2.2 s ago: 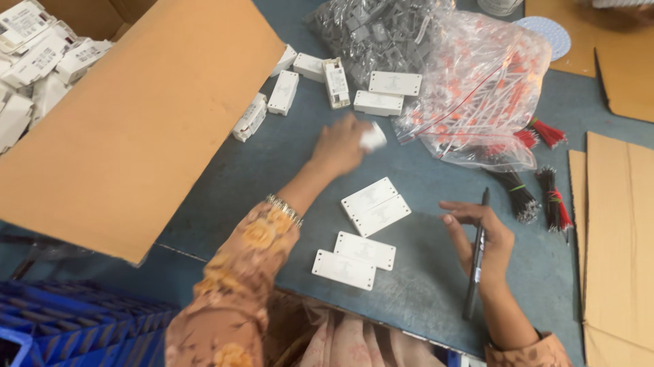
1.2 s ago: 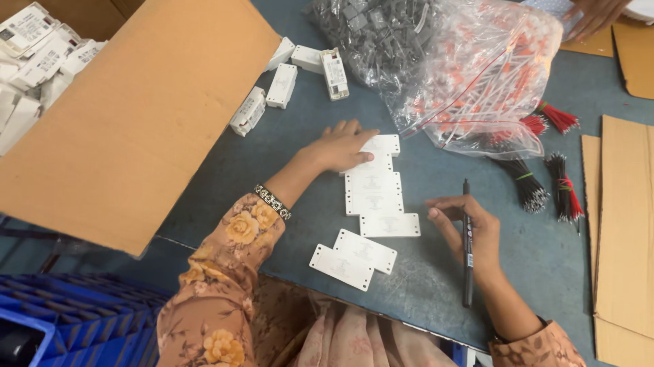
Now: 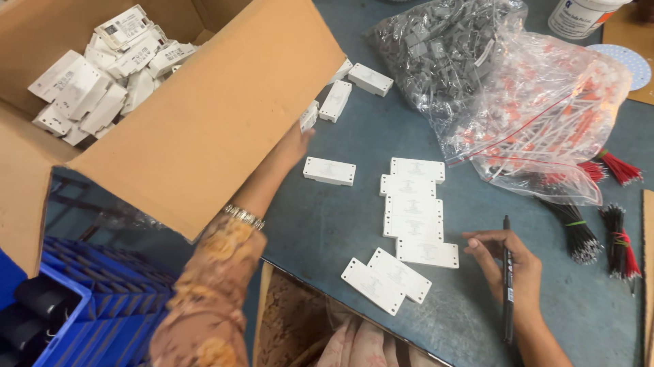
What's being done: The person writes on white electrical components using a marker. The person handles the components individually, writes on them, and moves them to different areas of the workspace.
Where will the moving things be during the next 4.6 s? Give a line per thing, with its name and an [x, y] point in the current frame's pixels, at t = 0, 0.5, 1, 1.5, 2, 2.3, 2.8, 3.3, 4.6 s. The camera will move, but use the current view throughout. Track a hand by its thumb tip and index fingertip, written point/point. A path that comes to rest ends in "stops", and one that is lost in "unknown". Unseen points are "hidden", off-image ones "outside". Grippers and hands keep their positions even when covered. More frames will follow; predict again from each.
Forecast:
black marker: [507, 279] [506, 280] [518, 281] [513, 282] [513, 280] [506, 281] [513, 259] [514, 273] [457, 334]
white electrical component: [329, 170] [329, 170] [329, 170] [338, 217] [327, 218] [327, 218] [327, 218] [327, 218] [298, 265]
white electrical component: [309, 116] [328, 145] [349, 155] [339, 197] [331, 197] [331, 197] [331, 197] [331, 197] [298, 239]
white electrical component: [335, 100] [335, 100] [335, 100] [335, 100] [340, 104] [342, 178] stops
white electrical component: [370, 80] [370, 80] [370, 80] [370, 80] [370, 80] [370, 80] [367, 107] [345, 137] [345, 137]
white electrical component: [341, 69] [341, 69] [341, 69] [341, 69] [341, 69] [341, 69] [341, 69] [350, 69] [327, 182]
left hand: [316, 127]/[300, 95] [321, 154]/[329, 129] [338, 152]/[346, 142] [351, 212]/[350, 191] [358, 89]/[353, 70] [340, 158]/[359, 132] [370, 112]/[380, 98] [361, 71]/[368, 42] [273, 240]/[278, 207]
right hand: [472, 242]/[478, 241] [473, 244]/[478, 243] [483, 242]/[487, 242] [477, 245]/[482, 245] [479, 243]/[482, 241] [470, 245]/[475, 244] [476, 239]/[478, 237] [477, 239]/[480, 238] [444, 290]/[461, 280]

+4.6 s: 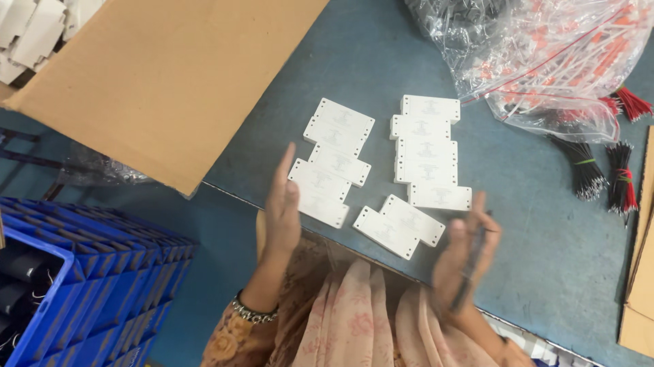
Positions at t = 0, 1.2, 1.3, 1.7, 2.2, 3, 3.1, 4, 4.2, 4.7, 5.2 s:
black marker: [470, 263] [452, 188] [447, 194] [458, 195] [449, 116] [409, 106] [414, 109] [463, 131] [439, 152] [396, 108] [378, 62]
white electrical component: [439, 197] [396, 186] [394, 187] [395, 193] stops
white electrical component: [426, 171] [412, 167] [406, 168] stops
white electrical component: [426, 151] [420, 148] [414, 147] stops
white electrical component: [420, 128] [420, 128] [420, 128] [420, 128] [416, 119] [377, 102] [379, 102] [379, 102] [379, 102] [368, 98] [357, 103]
white electrical component: [430, 108] [430, 108] [430, 108] [430, 108] [424, 100] [389, 84] [394, 84] [439, 127] [424, 131] stops
white electrical component: [334, 137] [347, 146] stops
white electrical component: [345, 117] [358, 127] stops
left hand: [292, 182]/[289, 148] [335, 95]/[350, 79] [339, 101]/[350, 83] [330, 98]/[343, 77] [305, 167]/[294, 137] [300, 161]/[280, 135] [299, 160]/[279, 136] [298, 160]/[280, 138] [298, 160]/[281, 138] [303, 165]/[282, 136] [302, 173]/[275, 127]
right hand: [459, 225]/[476, 214] [439, 150]/[454, 133] [432, 158]/[447, 139] [442, 159]/[453, 145] [419, 130]/[425, 99] [387, 92]/[385, 79] [393, 92]/[392, 78] [439, 141]/[442, 124] [427, 143]/[425, 127] [379, 97]/[375, 83] [361, 44]/[361, 42]

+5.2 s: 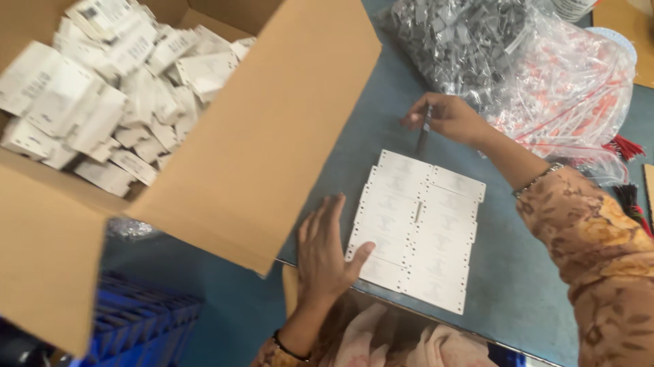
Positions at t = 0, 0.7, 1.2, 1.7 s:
black marker: [424, 129] [503, 225] [508, 212] [507, 213]
white electrical component: [437, 271] [444, 272] [450, 272] [452, 273]
white electrical component: [405, 166] [414, 167] [417, 165] [422, 168]
left hand: [372, 242]/[337, 198] [371, 183]/[375, 159] [388, 147]/[393, 130] [409, 156]/[405, 135]
right hand: [408, 115]/[405, 112] [500, 210]/[499, 187] [510, 194]/[503, 173] [507, 192]/[503, 172]

